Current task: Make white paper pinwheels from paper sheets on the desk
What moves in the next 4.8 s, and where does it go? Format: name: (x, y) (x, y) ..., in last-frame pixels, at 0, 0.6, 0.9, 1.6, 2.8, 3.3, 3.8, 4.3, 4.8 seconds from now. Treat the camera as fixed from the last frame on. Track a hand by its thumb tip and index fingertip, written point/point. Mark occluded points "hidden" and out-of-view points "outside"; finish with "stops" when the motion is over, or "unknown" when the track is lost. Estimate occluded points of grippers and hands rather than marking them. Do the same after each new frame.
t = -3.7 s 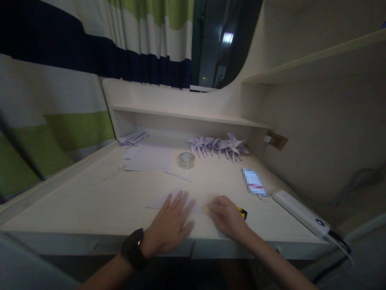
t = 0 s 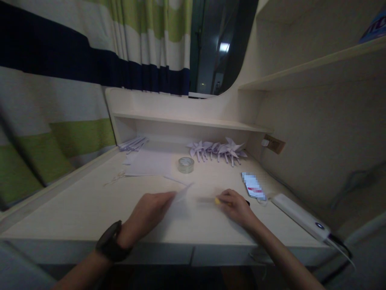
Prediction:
yellow utility knife: (226, 202) (217, 198) (214, 205) (211, 207) (206, 217) (205, 217) (205, 216) stops
white paper folded into a triangle: (180, 197) (174, 195) (177, 197) (177, 202) (180, 211) (175, 212) (169, 204) (170, 201) (171, 200)
left hand: (175, 201)/(177, 200) (166, 190)/(163, 190) (173, 195)/(171, 195) (186, 213)/(192, 199) (187, 214)/(187, 197) (187, 217)/(189, 196) (180, 214)/(185, 213) (187, 218)/(188, 217) (187, 218)/(188, 217)
right hand: (220, 203)/(215, 198) (214, 200)/(210, 193) (207, 206)/(202, 201) (200, 207)/(201, 208) (202, 221)/(201, 218) (203, 222)/(204, 220) (201, 219)/(201, 219) (200, 219)/(203, 221) (200, 218)/(196, 220)

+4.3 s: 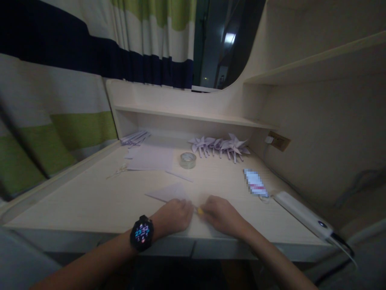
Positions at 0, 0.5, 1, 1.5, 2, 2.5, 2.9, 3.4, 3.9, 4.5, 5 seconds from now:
yellow utility knife: (205, 212) (204, 211) (216, 211) (216, 213) (215, 209) (211, 208) (220, 207) (222, 188) (223, 187) (211, 180) (217, 174)
white paper folded into a triangle: (172, 196) (173, 194) (177, 199) (182, 203) (182, 204) (182, 205) (183, 202) (181, 199) (181, 200) (181, 194) (185, 192)
right hand: (202, 214)/(204, 216) (202, 213)/(197, 215) (202, 213)/(202, 212) (206, 214)/(200, 211) (204, 209)/(200, 211) (206, 209)/(202, 210) (216, 208)/(212, 209) (219, 190)/(215, 188) (219, 187)/(216, 187) (209, 187)/(205, 185) (208, 175)/(200, 172)

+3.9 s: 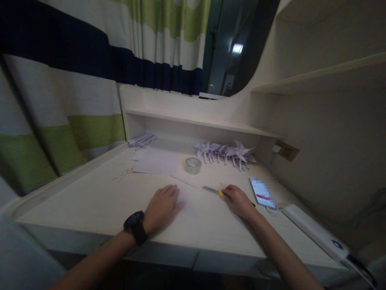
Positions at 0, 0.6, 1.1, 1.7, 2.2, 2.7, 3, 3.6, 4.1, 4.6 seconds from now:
yellow utility knife: (228, 196) (218, 187) (223, 182) (230, 181) (227, 184) (228, 184) (229, 183) (238, 187) (235, 192) (237, 193)
white paper folded into a triangle: (186, 206) (186, 201) (190, 198) (189, 193) (187, 199) (188, 202) (189, 202) (187, 203) stops
left hand: (184, 202)/(181, 191) (198, 196)/(194, 202) (200, 193)/(197, 199) (190, 199)/(193, 188) (188, 210)/(190, 196) (186, 214)/(186, 197) (189, 207)/(192, 200) (193, 202)/(197, 202) (195, 199)/(196, 201) (195, 198)/(195, 201)
right hand: (224, 195)/(221, 195) (215, 195)/(211, 192) (214, 182)/(206, 178) (221, 177)/(217, 178) (215, 184)/(213, 185) (216, 183)/(214, 184) (218, 182)/(215, 183) (219, 188)/(218, 185) (215, 194)/(214, 193) (215, 193)/(215, 193)

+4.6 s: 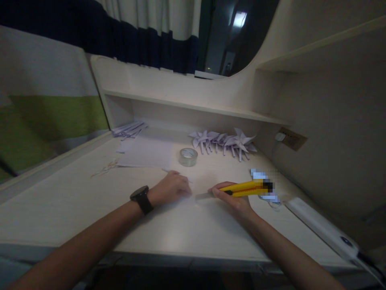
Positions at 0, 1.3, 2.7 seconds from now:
right hand: (214, 191)/(214, 190) (212, 195)/(210, 193) (213, 201)/(209, 198)

